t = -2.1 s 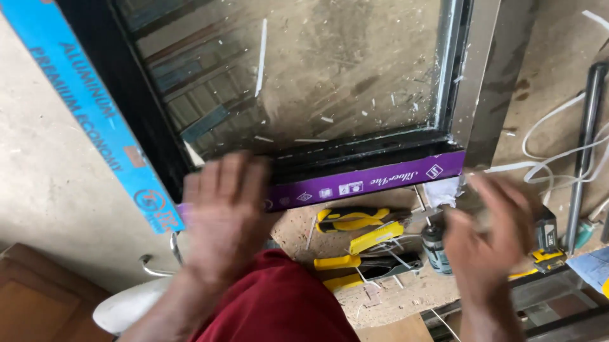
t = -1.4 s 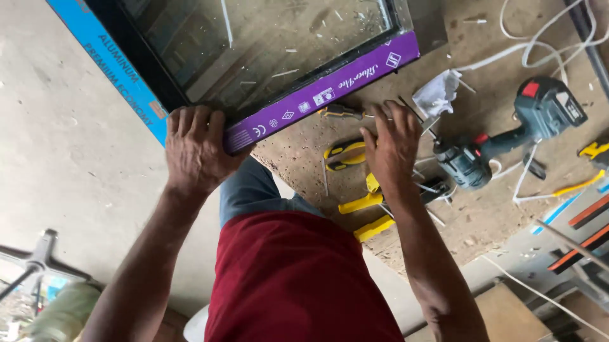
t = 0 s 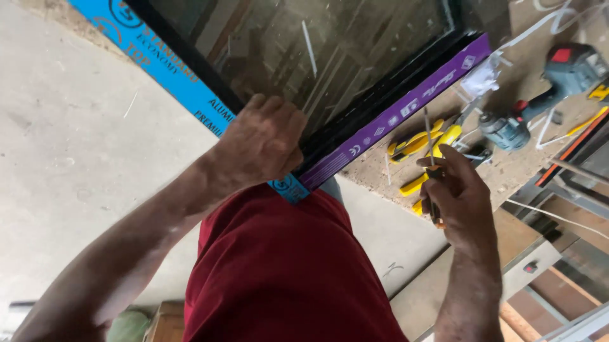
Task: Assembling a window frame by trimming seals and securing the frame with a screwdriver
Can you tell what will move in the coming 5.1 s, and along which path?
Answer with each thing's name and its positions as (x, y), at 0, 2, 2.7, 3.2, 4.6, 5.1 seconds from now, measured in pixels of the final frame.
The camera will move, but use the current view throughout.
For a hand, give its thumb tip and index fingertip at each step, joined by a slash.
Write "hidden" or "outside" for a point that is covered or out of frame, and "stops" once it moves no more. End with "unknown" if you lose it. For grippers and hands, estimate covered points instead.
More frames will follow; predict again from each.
aluminum window frame with glass: (304, 52) (295, 65) (293, 58) (289, 66) stops
black and orange screwdriver: (434, 173) (480, 40) (506, 38) (496, 38) stops
left hand: (301, 143)/(291, 130) (415, 103)/(421, 62) (414, 101)/(422, 62) (424, 110)/(427, 61) (418, 103)/(426, 62) (418, 103)/(426, 62)
right hand: (433, 179)/(442, 143) (523, 49)/(510, 48) (526, 49)/(507, 33) (517, 48)/(499, 47) (518, 35)/(504, 36) (516, 49)/(511, 38)

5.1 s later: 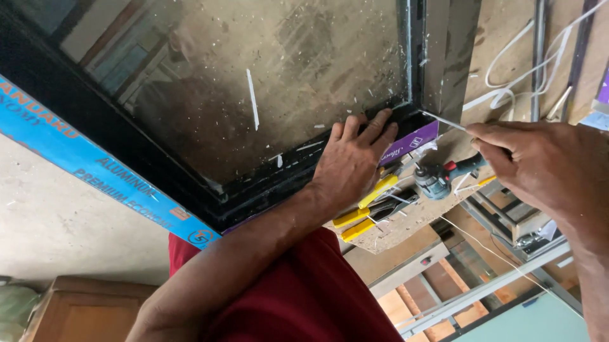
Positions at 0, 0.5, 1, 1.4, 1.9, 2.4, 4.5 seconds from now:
aluminum window frame with glass: (247, 90) (255, 94) (254, 93) (255, 97) (255, 90) (280, 82) (280, 82)
black and orange screwdriver: (466, 130) (471, 135) (470, 125) (475, 120) (466, 136) (541, 189) (437, 120)
left hand: (378, 164)/(395, 126) (381, 165)/(396, 126) (377, 165)/(394, 126) (382, 160)/(394, 128) (383, 163)/(402, 128) (357, 166)/(368, 148) (508, 116)/(511, 119)
right hand: (478, 143)/(476, 128) (482, 144)/(479, 129) (478, 138)/(473, 120) (481, 123)/(473, 115) (452, 157)/(446, 139) (539, 205)/(533, 201) (591, 198)/(550, 175)

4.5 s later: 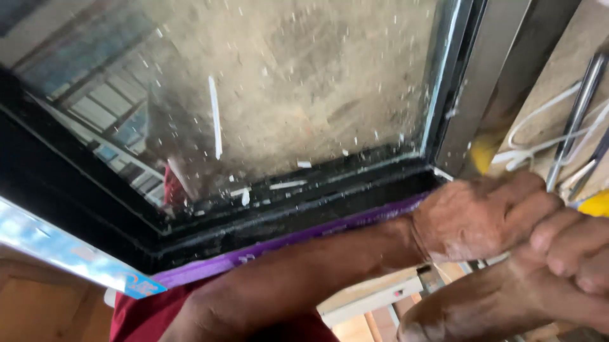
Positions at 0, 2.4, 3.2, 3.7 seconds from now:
black and orange screwdriver: (449, 178) (563, 231) (538, 257) (456, 176)
left hand: (542, 201)/(546, 206) (551, 210)/(568, 189) (533, 210)/(553, 212) (542, 218)/(560, 210)

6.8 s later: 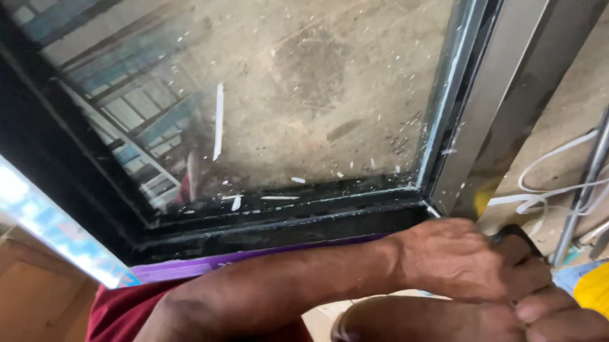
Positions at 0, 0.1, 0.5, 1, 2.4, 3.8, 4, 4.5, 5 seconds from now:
aluminum window frame with glass: (266, 109) (266, 109) (266, 109) (266, 109) outside outside outside outside outside
black and orange screwdriver: (436, 214) (434, 206) (484, 301) (466, 230) hidden hidden hidden hidden hidden
yellow utility knife: hidden hidden (368, 248) (368, 248) (373, 276) (345, 167) (349, 182) (362, 140) (384, 150)
left hand: (482, 312)/(516, 277) (451, 341)/(521, 272) (420, 307)/(438, 303) (302, 263)/(309, 250) (269, 320)/(293, 296) (410, 200)/(374, 197) (408, 217)/(379, 220) (388, 185)/(395, 166) (393, 169)/(422, 156)
right hand: (541, 271)/(535, 279) (562, 278)/(538, 288) (548, 322)/(534, 332) (493, 255)/(495, 253) (359, 288)/(379, 297) (194, 252)/(228, 269) (194, 254)/(229, 270) (190, 252)/(227, 272) (211, 242)/(222, 252)

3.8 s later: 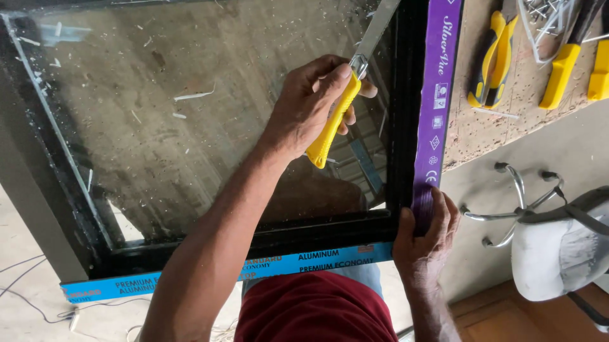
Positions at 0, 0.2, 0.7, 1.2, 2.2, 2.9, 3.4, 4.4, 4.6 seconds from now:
aluminum window frame with glass: (224, 123) (226, 125) (226, 125) (223, 123) (219, 123) (220, 118) (226, 122) (235, 151) (235, 155)
yellow utility knife: (344, 100) (349, 101) (335, 78) (365, 39) (296, 78) hidden hidden (298, 182) (305, 206)
left hand: (347, 70)/(358, 85) (352, 78)/(366, 90) (352, 73)/(348, 58) (370, 41)/(360, 12) (348, 6)/outside (343, 21)/(348, 30) (356, 17)/(355, 33) (354, 163)/(356, 179) (360, 195)/(361, 209)
right hand: (409, 210)/(436, 192) (409, 210)/(437, 191) (409, 212)/(442, 193) (417, 196)/(439, 190) (416, 193)/(439, 183) (414, 194)/(437, 180) (416, 199)/(436, 181) (442, 193)/(437, 183) (443, 190)/(437, 183)

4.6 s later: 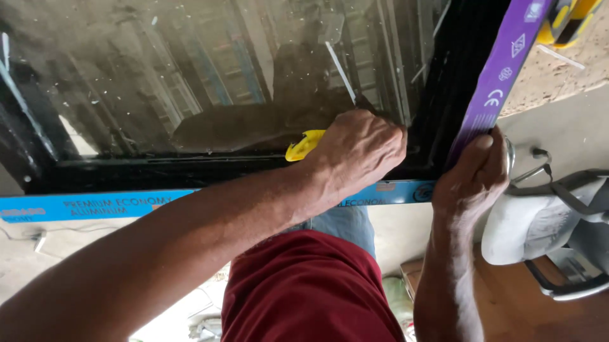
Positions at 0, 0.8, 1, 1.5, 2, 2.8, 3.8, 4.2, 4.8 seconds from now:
aluminum window frame with glass: (228, 66) (239, 74) (239, 72) (239, 65) outside outside outside outside (245, 0)
yellow utility knife: (308, 144) (307, 130) (298, 130) (374, 116) outside hidden outside outside outside
left hand: (381, 138)/(380, 154) (372, 145)/(357, 164) (366, 148)/(354, 161) (366, 114)/(353, 120) outside outside outside unknown
right hand: (490, 142)/(479, 134) (489, 145)/(473, 149) (491, 147)/(473, 161) (508, 159)/(490, 144) (480, 152)/(458, 166) (478, 151)/(456, 153) (463, 76)/(530, 45) (458, 71)/(512, 56) (451, 73)/(503, 65)

